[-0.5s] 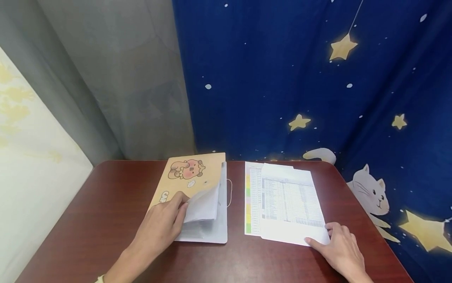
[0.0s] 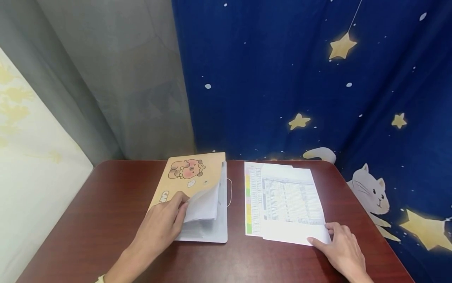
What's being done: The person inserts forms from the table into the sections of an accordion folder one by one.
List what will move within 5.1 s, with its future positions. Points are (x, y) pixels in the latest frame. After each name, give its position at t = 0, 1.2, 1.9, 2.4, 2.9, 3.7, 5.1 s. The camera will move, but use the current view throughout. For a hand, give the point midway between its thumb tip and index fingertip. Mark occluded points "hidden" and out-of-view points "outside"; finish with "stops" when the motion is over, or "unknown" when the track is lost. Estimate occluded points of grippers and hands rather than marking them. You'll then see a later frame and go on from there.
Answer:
white form with gray table: (291, 201) (288, 202) (286, 203) (287, 204) (285, 205) (284, 198) (257, 194)
right hand: (315, 234) (316, 224) (311, 232) (314, 230) (313, 232) (313, 230) (285, 223)

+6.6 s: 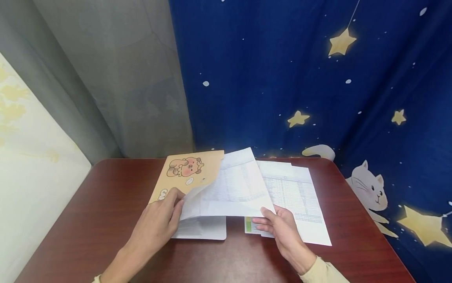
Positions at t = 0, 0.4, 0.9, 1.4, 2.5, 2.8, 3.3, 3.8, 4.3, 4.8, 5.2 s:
white form with gray table: (232, 184) (227, 183) (223, 187) (217, 189) (213, 196) (209, 196) (206, 199) (203, 201) stops
right hand: (256, 208) (249, 207) (240, 209) (230, 209) (214, 210) (210, 208) (207, 213) (201, 214) (200, 216) (195, 211) (203, 205)

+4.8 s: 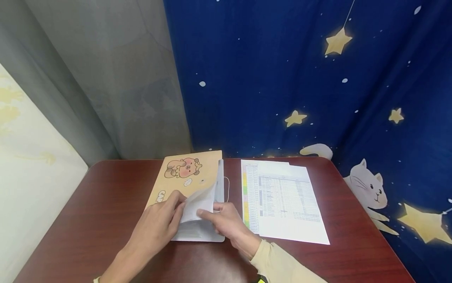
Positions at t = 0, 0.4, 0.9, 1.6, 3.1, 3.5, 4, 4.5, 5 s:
right hand: (193, 212) (201, 206) (216, 207) (251, 218) (314, 233) (314, 233) (317, 230) (322, 223) (317, 227)

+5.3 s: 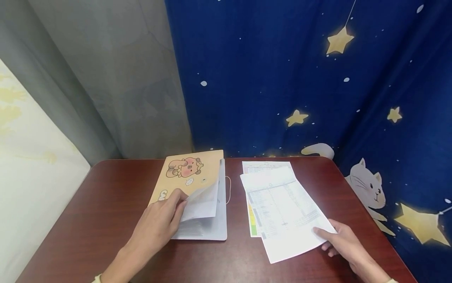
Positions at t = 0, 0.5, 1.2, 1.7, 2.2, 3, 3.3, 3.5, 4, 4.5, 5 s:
white form with gray table: (282, 208) (281, 209) (276, 198) (264, 201) (255, 198) (241, 188) (237, 185) (232, 185) (226, 184) (222, 187) (217, 189)
right hand: (314, 229) (316, 230) (309, 223) (300, 223) (290, 223) (268, 209) (263, 205) (259, 203) (247, 202) (241, 207) (231, 205)

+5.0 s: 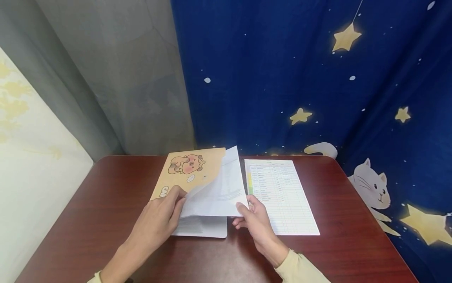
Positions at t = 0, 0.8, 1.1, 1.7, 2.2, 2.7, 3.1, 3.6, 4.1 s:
white form with gray table: (219, 187) (212, 194) (208, 195) (204, 198) stops
right hand: (232, 203) (215, 200) (212, 203) (206, 209) (203, 209) (203, 208) (203, 204) (208, 201) (226, 199)

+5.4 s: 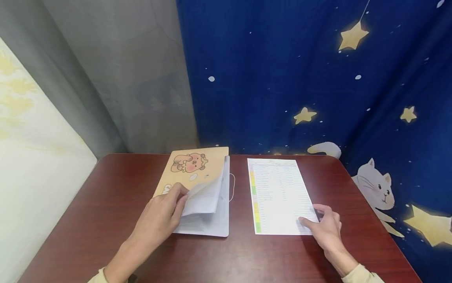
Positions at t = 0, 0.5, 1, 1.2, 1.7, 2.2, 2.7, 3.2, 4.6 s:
white form with multicolored edge: (280, 194) (280, 194) (280, 194) (281, 194) (278, 195) (274, 196) (277, 196) (273, 197) (271, 189)
right hand: (303, 213) (309, 219) (307, 223) (307, 224) (305, 221) (305, 220) (307, 221) (306, 219) (302, 216)

